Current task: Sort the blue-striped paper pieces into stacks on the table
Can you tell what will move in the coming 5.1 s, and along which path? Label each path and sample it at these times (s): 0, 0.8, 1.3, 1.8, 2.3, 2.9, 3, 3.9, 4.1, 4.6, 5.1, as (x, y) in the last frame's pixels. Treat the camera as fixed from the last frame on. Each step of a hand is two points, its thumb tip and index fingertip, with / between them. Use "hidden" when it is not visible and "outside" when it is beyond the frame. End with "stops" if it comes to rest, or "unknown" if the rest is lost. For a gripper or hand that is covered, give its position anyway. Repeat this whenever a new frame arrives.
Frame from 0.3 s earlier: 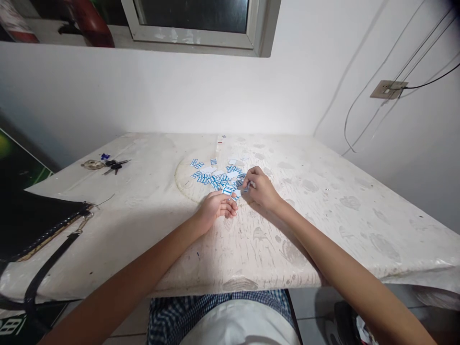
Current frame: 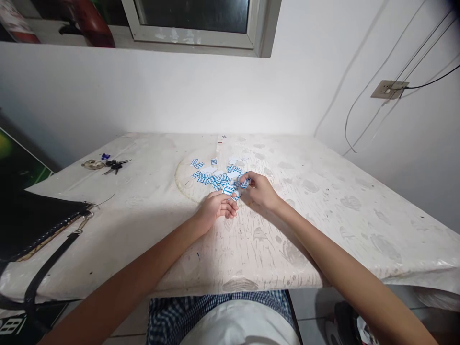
stack of blue-striped paper pieces: (228, 190) (227, 189) (229, 192) (233, 197) (233, 197) (232, 198) (231, 197) (228, 199) (227, 199) (231, 198) (233, 199)
blue-striped paper piece: (244, 184) (238, 190) (234, 191) (234, 196) (233, 197) (232, 198) (231, 197) hidden hidden hidden hidden
left hand: (232, 197)/(235, 197) (230, 195)/(232, 197) (234, 200)/(234, 203) (240, 209)/(237, 213) (241, 206)/(239, 207) (234, 195)/(238, 202) (233, 194)/(236, 200) (225, 185)/(237, 200) (227, 189)/(235, 201) (236, 195)/(236, 198) (241, 206)/(236, 204)
right hand: (248, 188)/(241, 183) (236, 183)/(242, 183) (238, 186)/(240, 184) (236, 187)/(234, 189) (238, 188)/(233, 192) (242, 185)/(235, 179) (244, 186)/(236, 177) (240, 189)/(235, 191) (235, 196)/(230, 202) (240, 185)/(241, 181) (233, 193)/(236, 190)

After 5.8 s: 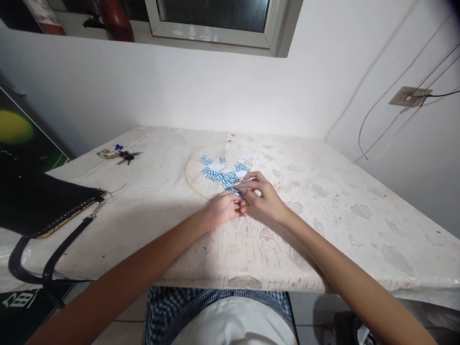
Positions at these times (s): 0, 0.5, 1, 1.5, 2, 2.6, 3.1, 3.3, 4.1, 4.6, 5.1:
stack of blue-striped paper pieces: (237, 193) (240, 194) (232, 186) (225, 183) (212, 178) (214, 178) (228, 185) (233, 188) (240, 197) (242, 193) (243, 198)
blue-striped paper piece: hidden hidden hidden hidden hidden (237, 197) (248, 186) (245, 185) (242, 193) hidden hidden
left hand: (244, 199)/(242, 197) (246, 204)/(247, 200) (237, 194)/(240, 190) (230, 187)/(232, 182) (218, 181)/(219, 175) (221, 183)/(220, 177) unknown
right hand: (247, 188)/(236, 189) (244, 188)/(242, 186) (254, 184)/(248, 184) (243, 199)/(238, 189) (240, 206)/(233, 185) (238, 203)/(234, 195) (249, 177)/(252, 186) (250, 177)/(253, 182) (247, 192)/(241, 187) (252, 187)/(246, 180) (248, 191)/(241, 193)

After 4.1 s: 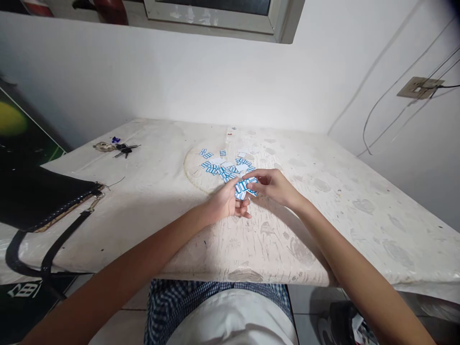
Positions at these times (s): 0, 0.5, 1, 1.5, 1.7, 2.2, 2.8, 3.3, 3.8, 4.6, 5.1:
stack of blue-striped paper pieces: (241, 191) (242, 187) (244, 192) (245, 191) (242, 189) (231, 182) (226, 179) (234, 183) (240, 190) stops
left hand: (242, 177)/(249, 192) (248, 197)/(248, 192) (253, 204)/(252, 197) (251, 199)/(251, 196) (252, 199)/(251, 196) (235, 180)/(233, 181) (229, 177)/(227, 176) (236, 184)/(234, 183) (240, 178)/(247, 187) (241, 180)/(249, 189) (244, 180)/(249, 187)
right hand: (248, 186)/(242, 181) (253, 181)/(246, 174) (249, 185)/(241, 187) (250, 184)/(241, 184) (248, 187)/(240, 183) (250, 184)/(246, 179) (251, 190)/(248, 197) (258, 176)/(246, 171) (250, 181)/(241, 181) (247, 188)/(238, 181) (247, 189)/(236, 180)

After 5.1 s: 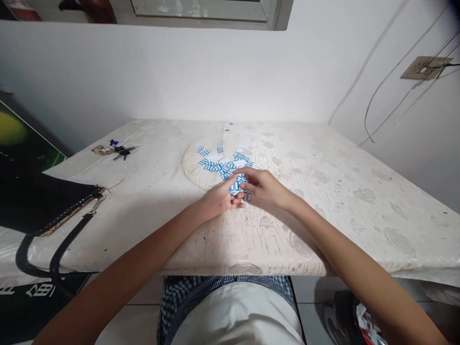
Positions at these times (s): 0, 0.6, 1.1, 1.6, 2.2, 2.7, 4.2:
stack of blue-striped paper pieces: (236, 187) (234, 185) (234, 185) (234, 185) (236, 187) (227, 180) (237, 188)
left hand: (240, 176)/(246, 183) (236, 179)/(241, 184) (236, 176)/(241, 183) (236, 177)/(243, 182) (238, 180)/(245, 183) (227, 176)/(231, 176) (240, 187)/(246, 183)
right hand: (243, 185)/(233, 176) (242, 181)/(236, 180) (243, 180)/(232, 176) (244, 178)/(234, 177) (247, 178)/(233, 178) (247, 193)/(239, 186) (250, 179)/(241, 179)

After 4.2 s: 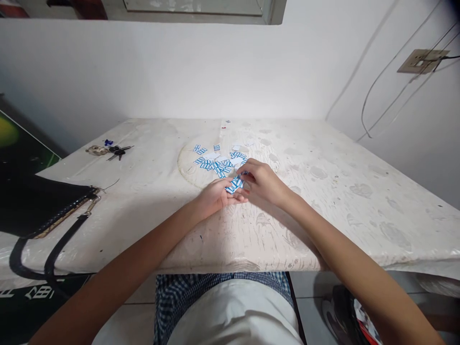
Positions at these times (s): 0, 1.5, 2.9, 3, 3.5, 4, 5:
stack of blue-striped paper pieces: (233, 186) (226, 181) (225, 182) (225, 181) (220, 184) (222, 181) (217, 181)
blue-striped paper piece: hidden hidden (223, 159) (223, 165) (220, 180) hidden hidden
left hand: (236, 185)/(242, 181) (227, 182)/(224, 176) (225, 179)/(225, 176) (224, 176)/(227, 174) (223, 178)/(224, 172) (223, 182)/(220, 178) (214, 170)/(221, 173)
right hand: (245, 177)/(236, 177) (245, 177)/(235, 168) (231, 157)/(226, 155) (229, 163)/(224, 164) (226, 179)/(220, 182) (222, 157)/(212, 155) (224, 172)/(217, 175)

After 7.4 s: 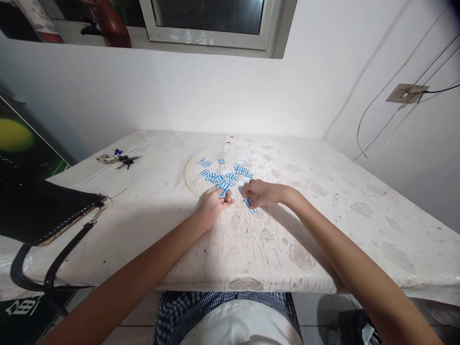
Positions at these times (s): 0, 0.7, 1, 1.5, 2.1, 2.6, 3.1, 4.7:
stack of blue-striped paper pieces: (224, 192) (228, 195) (216, 184) (213, 185) (213, 184) (215, 190) (202, 180) (201, 180)
blue-striped paper piece: (248, 203) (234, 184) hidden hidden hidden hidden hidden hidden
left hand: (226, 191)/(221, 187) (231, 186)/(233, 188) (220, 186)/(216, 186) (219, 184)/(214, 187) (218, 187)/(213, 187) (217, 179)/(219, 184) (206, 184)/(202, 183) (204, 184)/(199, 182)
right hand: (254, 207)/(248, 200) (231, 189)/(229, 183) (240, 169)/(235, 166) (227, 174)/(222, 173) (230, 177)/(227, 174) (224, 181)/(215, 183) (227, 170)/(218, 168) (221, 173)/(215, 170)

